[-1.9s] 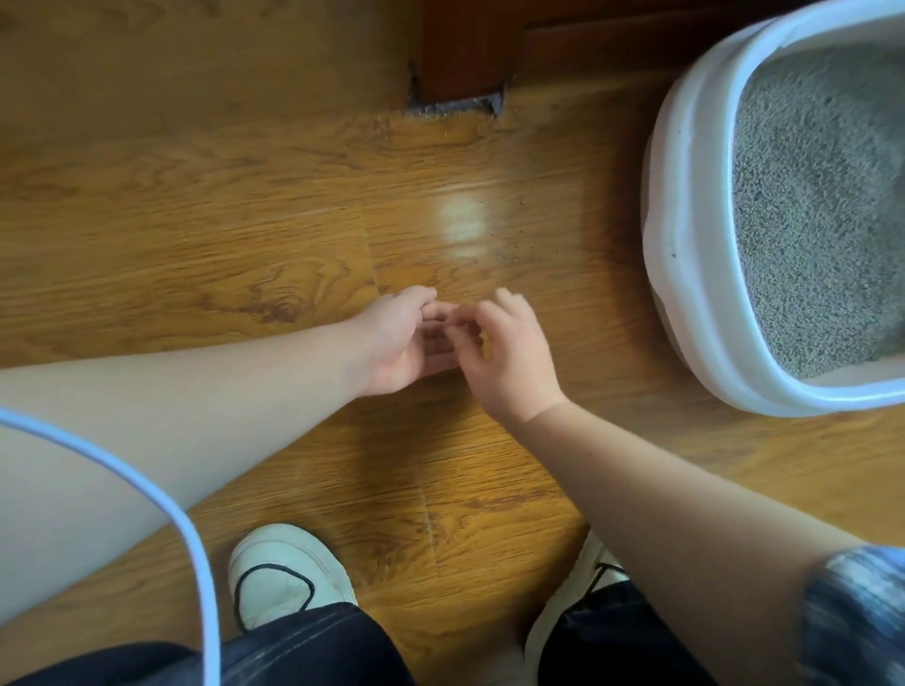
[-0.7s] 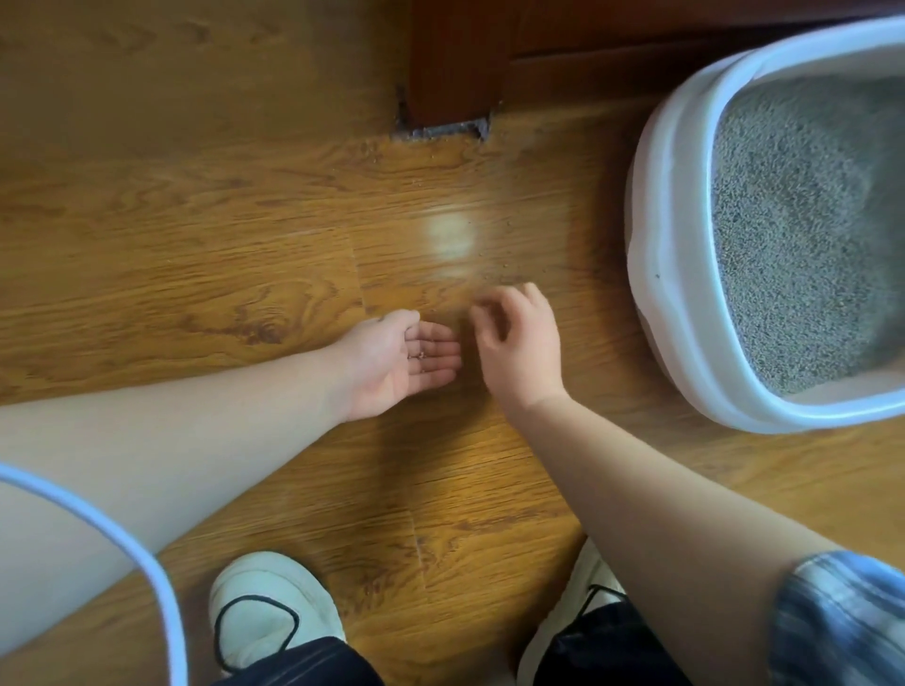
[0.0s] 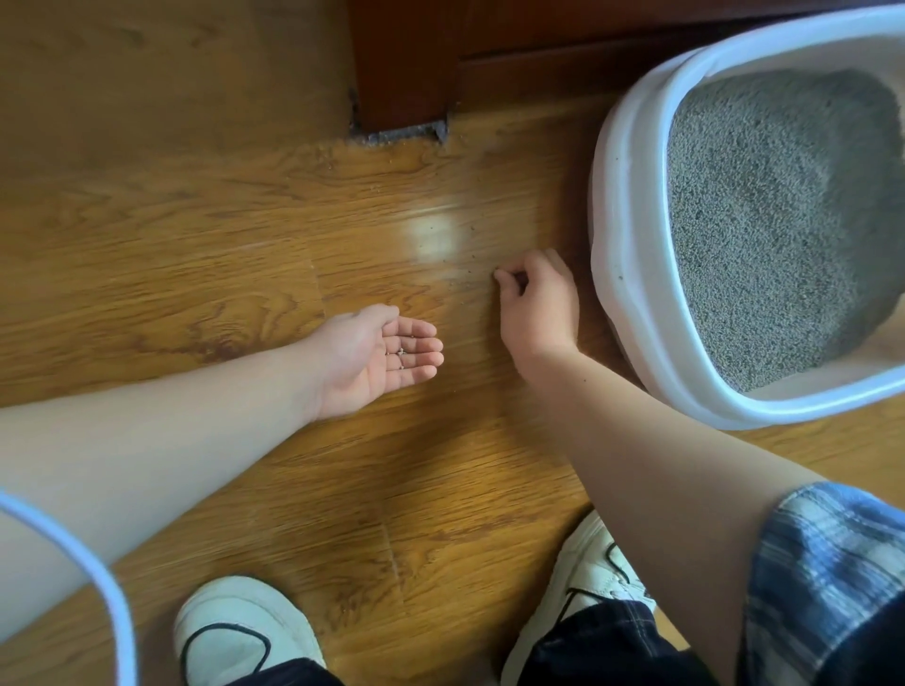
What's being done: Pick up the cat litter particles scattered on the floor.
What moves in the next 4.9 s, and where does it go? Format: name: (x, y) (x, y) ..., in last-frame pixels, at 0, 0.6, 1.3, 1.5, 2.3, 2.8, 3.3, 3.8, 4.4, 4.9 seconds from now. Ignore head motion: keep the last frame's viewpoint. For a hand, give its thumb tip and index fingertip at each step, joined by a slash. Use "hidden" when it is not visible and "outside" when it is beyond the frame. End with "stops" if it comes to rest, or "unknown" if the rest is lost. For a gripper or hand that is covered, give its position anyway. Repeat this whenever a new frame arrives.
small bunch of gray cat litter particles: (400, 352) (393, 353) (373, 349) (374, 348) (396, 339) (395, 337) (383, 330) (386, 332) (391, 372) (381, 375)
left hand: (397, 314)/(434, 337) (389, 314)/(427, 338) (366, 314)/(404, 332) (365, 314)/(405, 331) (389, 299)/(427, 317) (387, 300)/(425, 318) (373, 295)/(412, 312) (377, 297)/(415, 313) (388, 335)/(421, 355) (382, 337)/(415, 356)
right hand: (509, 272)/(505, 281) (478, 266)/(476, 273) (477, 267)/(474, 274) (483, 268)/(479, 278) (452, 274)/(456, 275) (492, 213)/(487, 214) (488, 214)/(483, 221) (469, 225)/(467, 231) (501, 328)/(503, 321) (506, 317)/(507, 325)

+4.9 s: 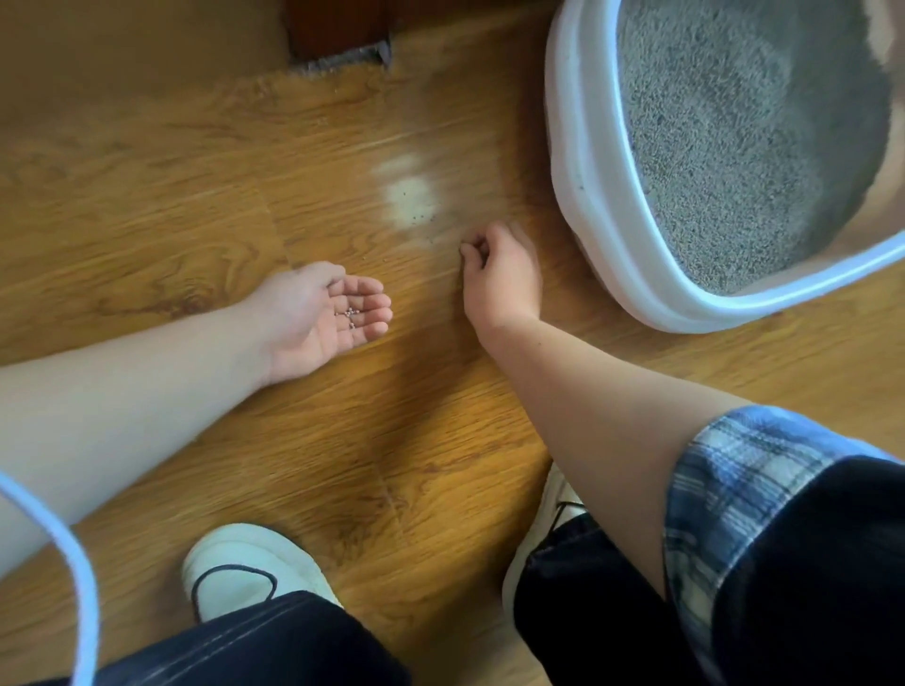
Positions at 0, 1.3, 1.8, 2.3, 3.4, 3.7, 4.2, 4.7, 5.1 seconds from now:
small bunch of gray cat litter particles: (351, 314) (352, 302) (351, 301) (377, 301) (348, 306) (341, 307) stops
left hand: (347, 276)/(382, 291) (348, 266)/(385, 280) (346, 264)/(382, 278) (371, 265)/(408, 282) (342, 270)/(379, 285) (335, 271)/(373, 284) stops
right hand: (473, 246)/(473, 253) (481, 224)/(469, 211) (467, 216)/(465, 223) (469, 217)/(469, 226) (462, 214)/(462, 222) (457, 213)/(457, 223) (440, 215)/(440, 220) (440, 220)/(442, 209) (440, 216)/(441, 222)

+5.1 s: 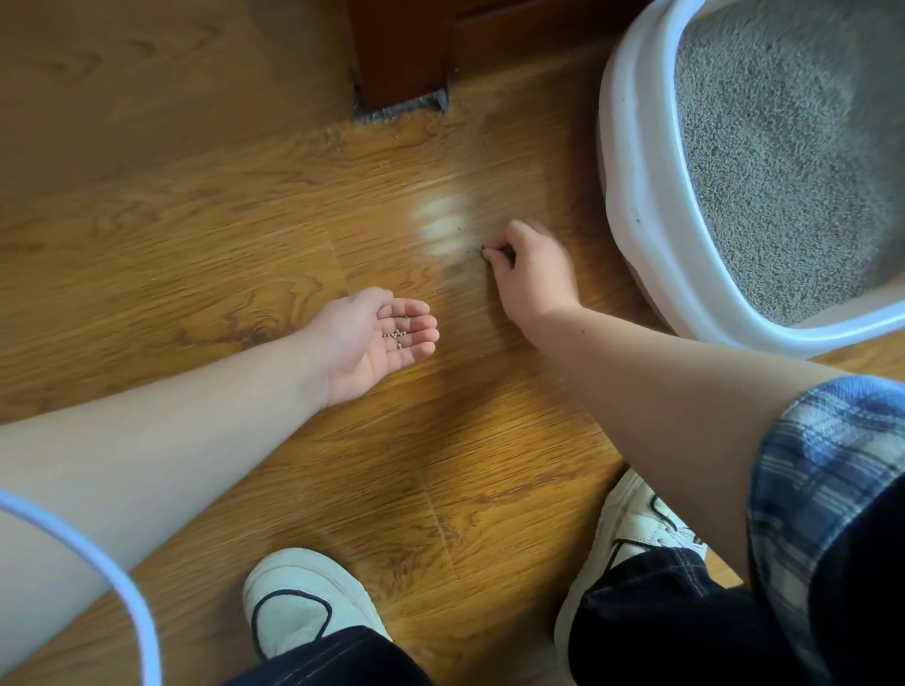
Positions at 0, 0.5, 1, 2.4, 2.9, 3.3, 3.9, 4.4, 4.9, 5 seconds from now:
small bunch of gray cat litter particles: (396, 335) (396, 334) (400, 333) (394, 348) (403, 346) (394, 347) (379, 348) (375, 346) (379, 344) (383, 344)
left hand: (392, 300)/(426, 314) (392, 302)/(426, 313) (393, 301)/(428, 313) (392, 313)/(425, 326) (400, 309)/(432, 328) (390, 314)/(424, 329) (376, 313)/(411, 327) (369, 310)/(404, 324) (372, 308)/(408, 323) (376, 306)/(413, 322)
right hand: (494, 248)/(494, 254) (484, 250)/(483, 248) (489, 242)/(487, 249) (488, 270)/(487, 275) (450, 292)/(448, 295) (465, 284)/(460, 282) (490, 268)/(492, 277) (485, 245)/(485, 252) (475, 243)/(482, 249) (452, 260)/(460, 262)

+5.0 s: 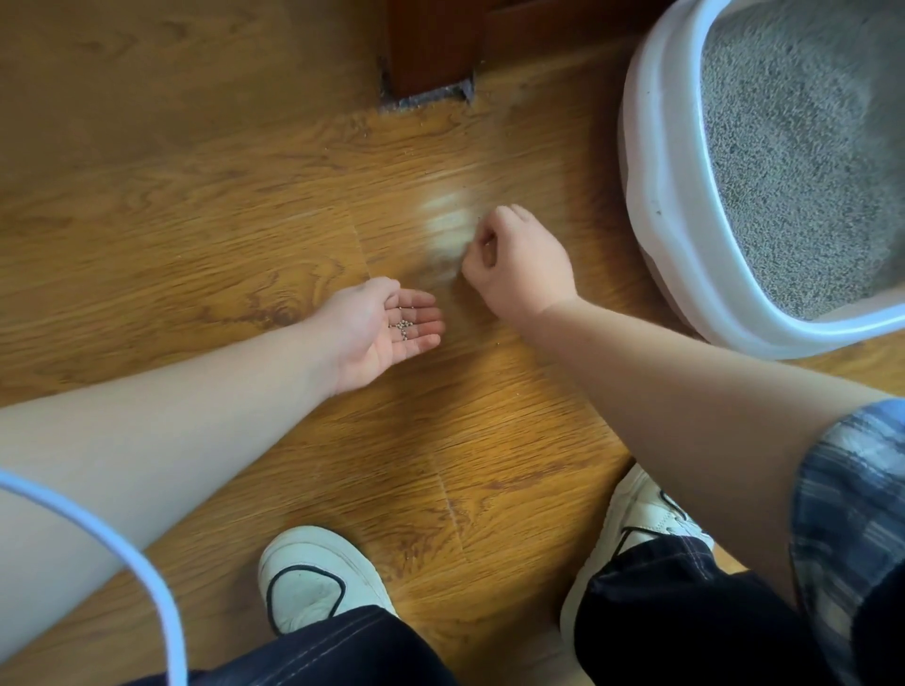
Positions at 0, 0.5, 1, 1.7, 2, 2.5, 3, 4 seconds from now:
small bunch of gray cat litter particles: (403, 327) (395, 333) (388, 332) (390, 331) (387, 333) (391, 329) (399, 333) (379, 347)
left hand: (398, 290)/(433, 306) (392, 297)/(427, 314) (383, 298)/(417, 313) (385, 297)/(419, 312) (382, 298)/(418, 314) (384, 294)/(419, 310) (397, 295)/(432, 312) (378, 319)/(409, 330)
right hand: (474, 247)/(482, 249) (513, 239)/(506, 237) (505, 230)/(497, 232) (506, 240)/(495, 239) (496, 244)/(491, 244) (494, 236)/(494, 244) (444, 290)/(447, 292) (467, 280)/(466, 278)

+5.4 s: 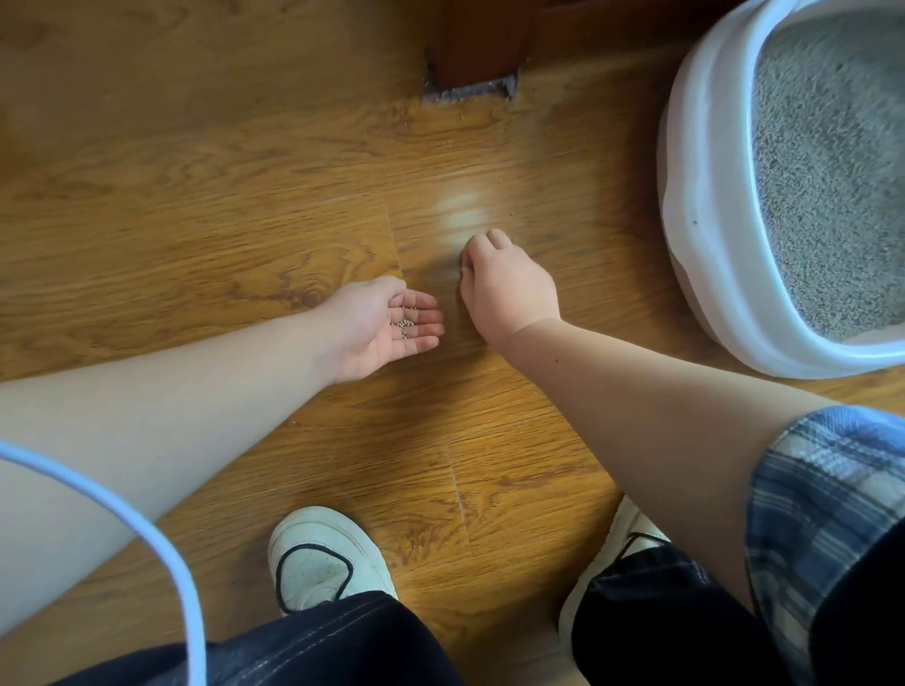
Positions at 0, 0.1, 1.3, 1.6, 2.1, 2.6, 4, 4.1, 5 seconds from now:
small bunch of gray cat litter particles: (404, 324) (407, 323) (411, 322) (411, 319) (426, 306) (420, 292) (470, 216) (476, 208) (469, 199)
left hand: (406, 294)/(435, 309) (410, 293)/(437, 306) (411, 296)/(441, 309) (411, 291)/(441, 304) (419, 269)/(454, 286) (412, 259)/(447, 274) (461, 174)/(498, 191) (468, 170)/(504, 185) (458, 168)/(497, 173)
right hand: (472, 260)/(473, 260) (472, 260)/(475, 261) (523, 228)/(522, 235) (519, 203)/(522, 212) (476, 225)/(475, 227) (513, 175)/(511, 174) (491, 189)/(485, 191) (522, 164)/(515, 164) (551, 91)/(545, 96)

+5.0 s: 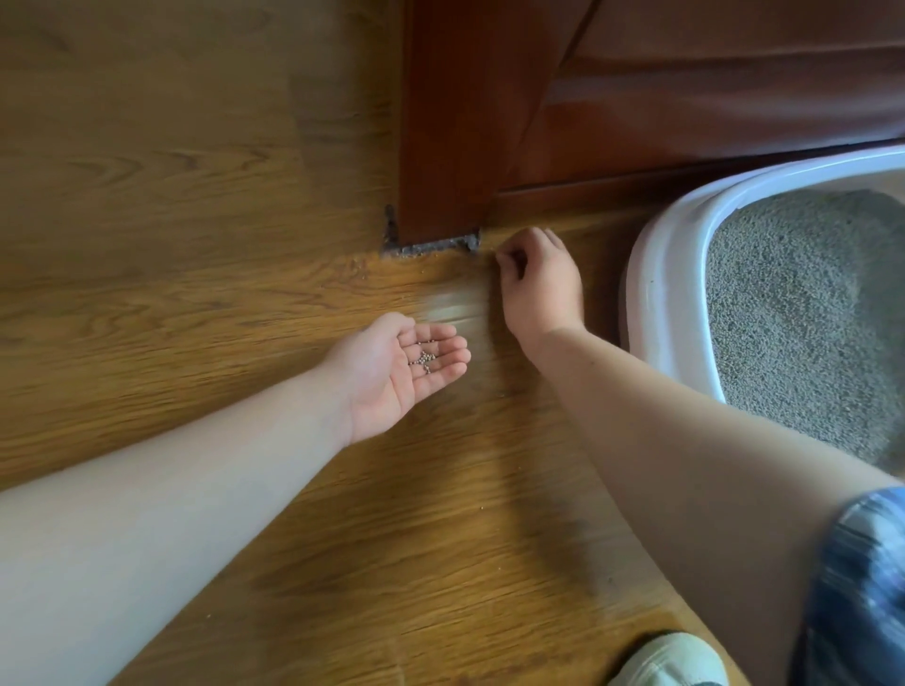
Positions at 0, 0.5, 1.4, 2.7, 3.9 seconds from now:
small bunch of gray cat litter particles: (426, 361) (417, 359) (374, 398) (325, 414) (335, 417)
left hand: (415, 330)/(455, 335) (404, 331)/(447, 334) (362, 365)/(406, 372) (313, 384)/(358, 385) (321, 384)/(365, 391)
right hand: (511, 254)/(505, 258) (501, 244)/(498, 247) (436, 272)/(435, 262) (436, 252)/(440, 254) (397, 307)/(396, 257)

